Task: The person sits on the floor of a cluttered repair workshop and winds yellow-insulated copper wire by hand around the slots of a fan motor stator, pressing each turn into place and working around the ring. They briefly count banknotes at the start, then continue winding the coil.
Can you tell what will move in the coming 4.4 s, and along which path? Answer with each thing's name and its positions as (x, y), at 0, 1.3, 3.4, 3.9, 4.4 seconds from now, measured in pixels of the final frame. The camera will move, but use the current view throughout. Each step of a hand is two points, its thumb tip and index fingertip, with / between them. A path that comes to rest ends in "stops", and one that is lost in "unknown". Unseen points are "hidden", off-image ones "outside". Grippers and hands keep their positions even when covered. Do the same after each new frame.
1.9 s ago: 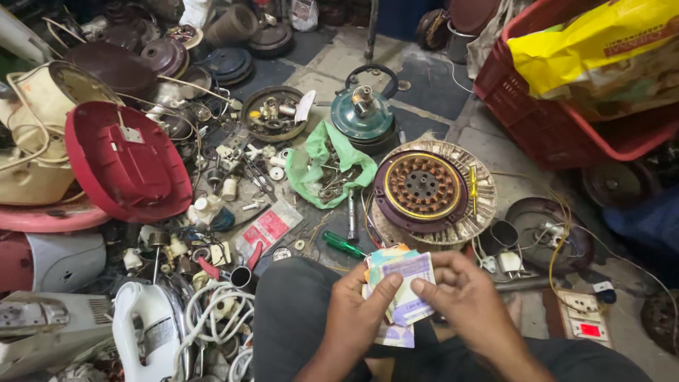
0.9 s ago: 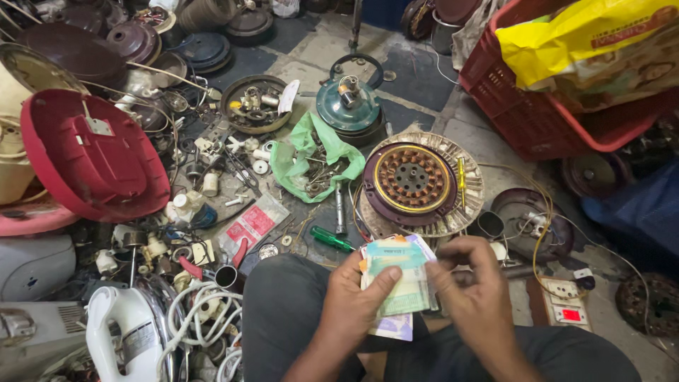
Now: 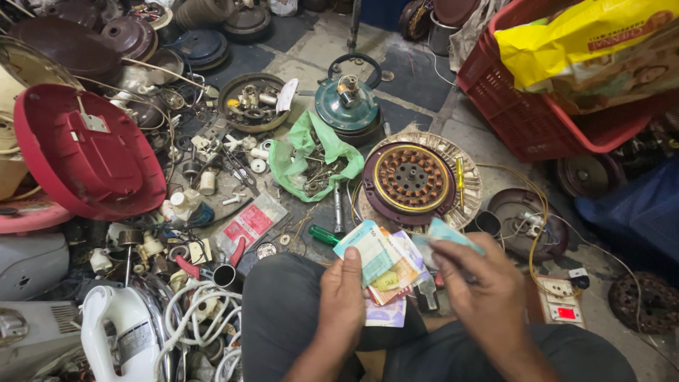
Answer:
stack of banknotes: (382, 267) (415, 280) hidden hidden (436, 264)
few yellow and teal banknotes: (450, 240) (470, 250) hidden hidden hidden
left hand: (351, 251)/(381, 252) (400, 263)/(406, 258) unknown
right hand: (435, 259)/(436, 240) (487, 252)/(493, 257) unknown

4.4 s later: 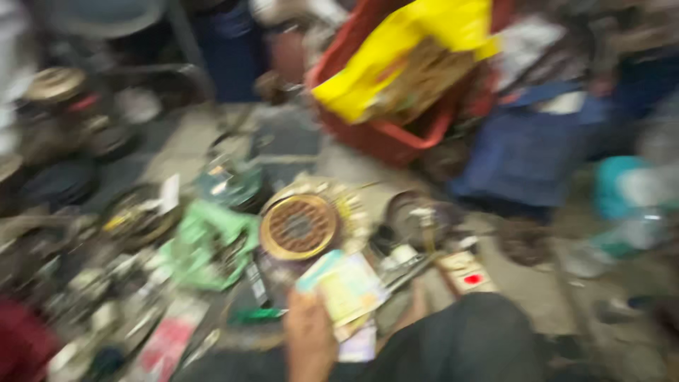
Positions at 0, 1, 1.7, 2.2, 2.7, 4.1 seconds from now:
stack of banknotes: (345, 295) (349, 338) (353, 342) hidden hidden hidden
yellow insulated wire lead: hidden (246, 325) (246, 325) (246, 325) (289, 340) (200, 245)
left hand: (316, 294)/(320, 285) (325, 351)/(324, 337) (321, 361)/(327, 331) (183, 229)/(193, 223) (283, 352)/(270, 347) (184, 289)/(194, 278)
right hand: (626, 224)/(571, 193) (367, 318)/(343, 329) (352, 320)/(340, 314) outside/(305, 372) outside/(258, 364) (424, 330)/(401, 306)

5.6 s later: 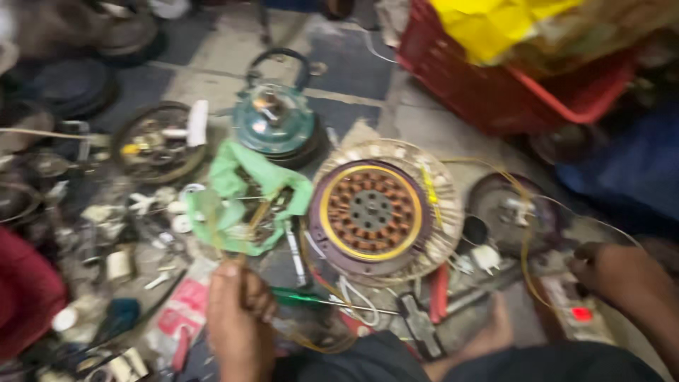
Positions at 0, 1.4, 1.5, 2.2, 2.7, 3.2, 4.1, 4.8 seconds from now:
yellow insulated wire lead: (215, 233) (340, 213) (342, 204) (343, 215) (341, 212) (308, 218) stops
long yellow insulated wire lead: (529, 218) (435, 203) (442, 195) (428, 237) (432, 235) (425, 229) (408, 251) (387, 255)
left hand: (229, 267)/(242, 277) (304, 234)/(317, 210) (305, 220)/(317, 200) (308, 235)/(324, 208) (304, 227)/(318, 205) (292, 228)/(289, 217) stops
right hand: (563, 270)/(569, 266) (467, 220)/(464, 230) (466, 208)/(463, 216) (453, 244)/(453, 246) (460, 240)/(458, 241) (452, 239)/(448, 234) (433, 261)/(431, 256) (407, 271)/(410, 262)

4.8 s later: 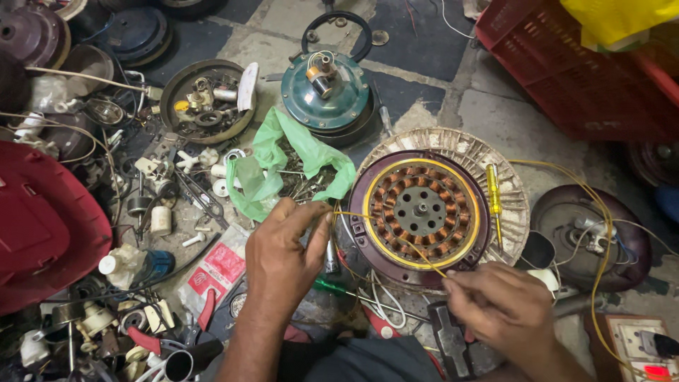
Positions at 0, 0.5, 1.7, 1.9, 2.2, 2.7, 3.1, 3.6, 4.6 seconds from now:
long yellow insulated wire lead: (429, 262) (427, 262) (433, 262) (431, 263) (429, 267) (423, 271) (415, 279) (413, 283) (452, 281)
left hand: (329, 219)/(326, 206) (332, 224)/(331, 211) (325, 207)/(335, 197) stops
right hand: (450, 285)/(455, 276) (448, 287)/(454, 280) (455, 288)/(456, 278) (452, 288)/(455, 278) (449, 287)/(453, 282) (442, 296)/(447, 291) (432, 307)/(438, 301) (426, 311)/(432, 303) (460, 313)/(465, 304)

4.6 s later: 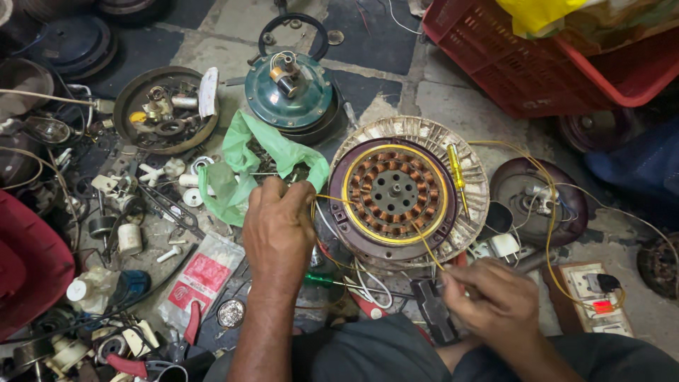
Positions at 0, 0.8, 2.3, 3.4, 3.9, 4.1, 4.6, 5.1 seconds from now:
long yellow insulated wire lead: (431, 253) (427, 263) (427, 265) (445, 253) (446, 257) (447, 257) (445, 255) (443, 253)
right hand: (441, 281)/(445, 271) (440, 291)/(447, 285) (438, 292)/(446, 287) (456, 277)/(461, 273) stops

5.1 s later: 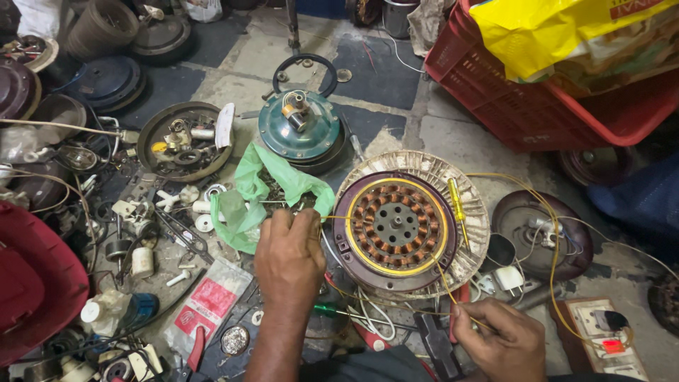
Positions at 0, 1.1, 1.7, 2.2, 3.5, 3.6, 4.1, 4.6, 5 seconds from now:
yellow insulated wire lead: (333, 218) (346, 216) (344, 220) (343, 218) hidden hidden hidden (356, 226) (348, 250)
left hand: (314, 224)/(312, 213) (338, 230)/(337, 220) (328, 242)/(331, 227) (331, 235)/(333, 222) (377, 204)/(381, 191) (376, 206)/(380, 193) (375, 207)/(380, 192) (338, 236)/(340, 222) (326, 259)/(327, 244)

